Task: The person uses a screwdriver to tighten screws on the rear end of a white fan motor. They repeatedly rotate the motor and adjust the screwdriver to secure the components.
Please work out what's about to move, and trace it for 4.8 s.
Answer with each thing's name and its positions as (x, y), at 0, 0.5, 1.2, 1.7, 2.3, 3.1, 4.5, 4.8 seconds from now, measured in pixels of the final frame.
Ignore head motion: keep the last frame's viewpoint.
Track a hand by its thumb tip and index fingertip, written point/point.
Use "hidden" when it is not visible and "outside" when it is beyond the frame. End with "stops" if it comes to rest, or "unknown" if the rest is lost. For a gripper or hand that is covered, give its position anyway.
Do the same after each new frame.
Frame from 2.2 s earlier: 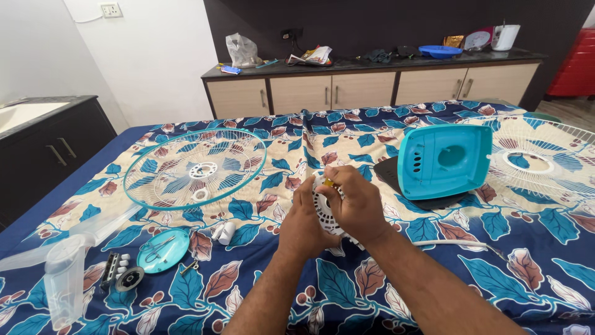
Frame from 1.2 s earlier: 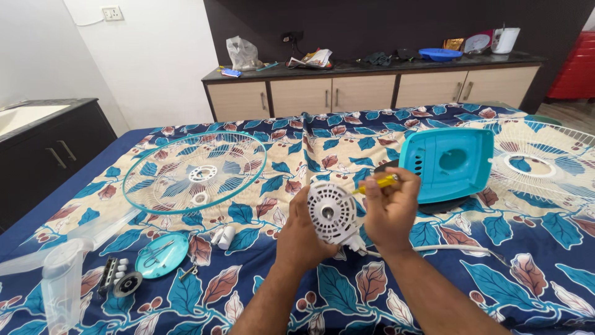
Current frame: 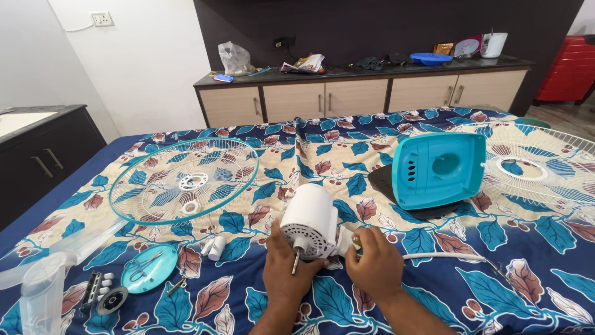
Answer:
yellow-handled screwdriver: (357, 244) (354, 246) (354, 240) (361, 232) (362, 236) (358, 239) (382, 251) (361, 256)
left hand: (326, 264)/(272, 217) (304, 280)/(277, 222) (307, 278)/(279, 230) (274, 206)/(269, 191) (278, 201)/(277, 205) (274, 201)/(274, 202) (296, 256)/(285, 247) (298, 245)/(287, 250)
right hand: (353, 247)/(356, 236) (333, 262)/(348, 224) (343, 255)/(350, 228) (347, 255)/(350, 219) (347, 254)/(347, 219) (345, 245)/(349, 221) (382, 250)/(373, 234) (348, 247)/(348, 250)

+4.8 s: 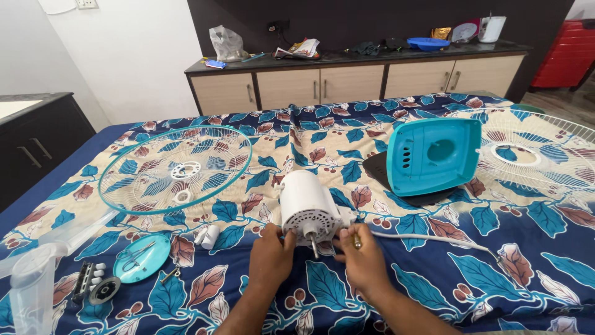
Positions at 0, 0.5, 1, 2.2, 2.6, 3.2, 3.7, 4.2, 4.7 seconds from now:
yellow-handled screwdriver: (356, 239) (355, 233) (313, 244) (314, 245) (314, 242) (313, 239) (312, 243) (317, 245) (314, 241)
left hand: (293, 230)/(282, 236) (298, 233)/(285, 227) (297, 231)/(298, 235) (307, 239)/(306, 239) (295, 244)/(279, 212) (293, 247)/(283, 220) (297, 249)/(289, 223) stops
right hand: (343, 231)/(343, 234) (344, 225)/(342, 225) (313, 255)/(320, 249) (314, 257)/(323, 248) (316, 255)/(321, 249) (312, 242)/(321, 243) (318, 246)/(309, 257) (314, 246)/(316, 252) (317, 243)/(312, 254)

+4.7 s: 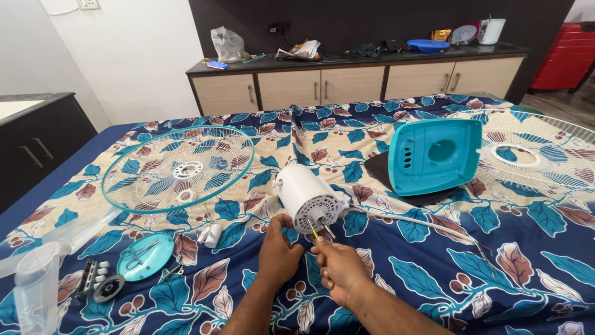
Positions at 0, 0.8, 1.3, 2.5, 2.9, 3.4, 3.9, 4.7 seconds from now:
yellow-handled screwdriver: (317, 238) (317, 236) (318, 241) (346, 237) (345, 233) (346, 233) (345, 227) (349, 224)
left hand: (299, 247)/(290, 223) (300, 246)/(290, 220) (302, 246)/(292, 220) (298, 241)/(292, 223) (297, 241)/(291, 222) (298, 242)/(292, 223) (301, 243)/(294, 228) (303, 229)/(295, 226)
right hand: (320, 240)/(316, 251) (317, 237)/(320, 247) (320, 232)/(313, 244) (343, 238)/(346, 234) (347, 234)/(347, 233) (346, 237)/(353, 229) (346, 226)/(347, 241) (348, 231)/(354, 225)

